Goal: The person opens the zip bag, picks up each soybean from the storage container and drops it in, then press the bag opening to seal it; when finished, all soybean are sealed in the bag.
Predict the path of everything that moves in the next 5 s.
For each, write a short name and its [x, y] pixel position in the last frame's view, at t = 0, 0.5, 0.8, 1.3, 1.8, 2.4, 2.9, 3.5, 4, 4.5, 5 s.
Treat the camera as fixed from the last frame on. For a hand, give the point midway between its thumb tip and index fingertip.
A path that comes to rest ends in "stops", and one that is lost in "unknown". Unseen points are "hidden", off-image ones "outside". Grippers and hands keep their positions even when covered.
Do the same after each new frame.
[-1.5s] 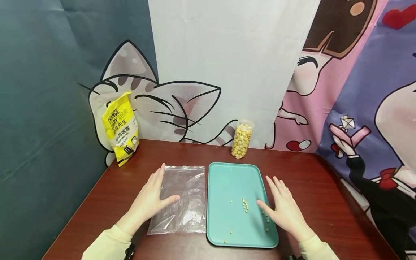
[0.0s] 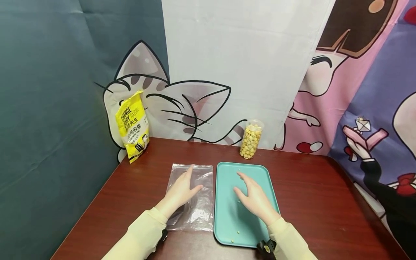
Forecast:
left hand: [196, 176] [197, 173] [198, 172] [195, 171] [194, 171] [190, 170] [185, 170] stops
right hand: [236, 181] [225, 180] [220, 179] [218, 176] [215, 174] [213, 171] [210, 169] [209, 168] [208, 172] [209, 171] [208, 165]

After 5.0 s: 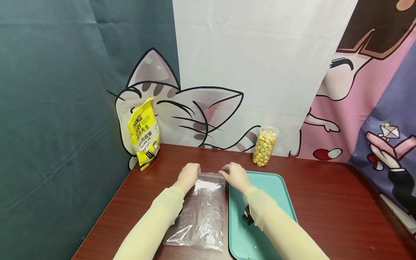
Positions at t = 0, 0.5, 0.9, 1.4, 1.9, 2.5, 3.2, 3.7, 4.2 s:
clear plastic zip bag: [200, 209] [197, 211] [191, 209] [187, 208] [188, 204] [188, 201] [189, 203] [190, 202] [192, 202]
left hand: [196, 175] [203, 174] [205, 176] [209, 179] [210, 173] [214, 186] [214, 189] [214, 193] [215, 195]
right hand: [220, 173] [216, 179] [214, 185] [215, 189] [218, 190] [218, 190] [218, 194] [219, 197] [221, 197]

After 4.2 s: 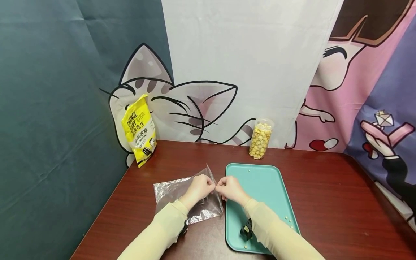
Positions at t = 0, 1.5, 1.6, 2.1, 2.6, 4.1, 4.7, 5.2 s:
clear plastic zip bag: [189, 196] [194, 187] [194, 187] [192, 189] [193, 188] [196, 185] [194, 185] [189, 186]
left hand: [211, 189] [204, 184] [205, 184] [210, 182] [211, 178] [206, 177] stops
right hand: [217, 191] [232, 188] [231, 187] [230, 184] [226, 184] [231, 187] [232, 185] [241, 195]

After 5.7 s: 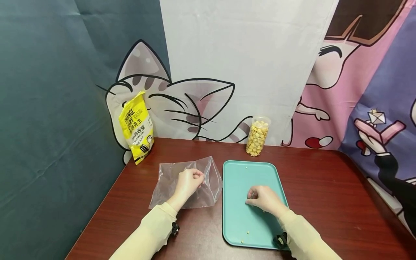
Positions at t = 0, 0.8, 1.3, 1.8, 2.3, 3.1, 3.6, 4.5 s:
soybean: [246, 201] [247, 201] [246, 200] [238, 192] [225, 189] [216, 198] stops
left hand: [203, 178] [205, 179] [206, 180] [207, 181] [209, 182] stops
right hand: [248, 201] [248, 203] [248, 201] [238, 194] [225, 192] [224, 193] [236, 205] [247, 234]

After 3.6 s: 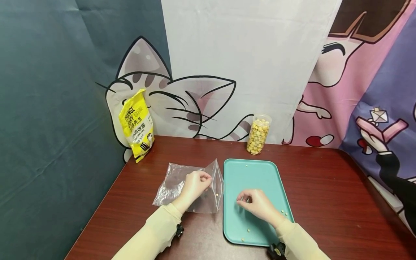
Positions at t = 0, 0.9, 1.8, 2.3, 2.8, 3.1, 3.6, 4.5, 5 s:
soybean: [248, 230] [248, 230] [244, 224] [233, 212] [223, 200] [220, 201] stops
right hand: [237, 204] [248, 233] [244, 225] [234, 215] [222, 202] [219, 203] [221, 202] [239, 233] [242, 242]

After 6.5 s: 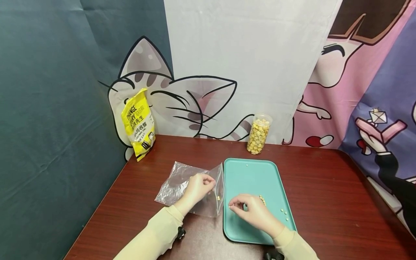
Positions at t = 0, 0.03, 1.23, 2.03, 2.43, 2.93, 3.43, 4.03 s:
soybean: [229, 207] [228, 206] [219, 200] hidden hidden hidden hidden hidden
right hand: [229, 209] [228, 208] [231, 202] [258, 205] [265, 207] stops

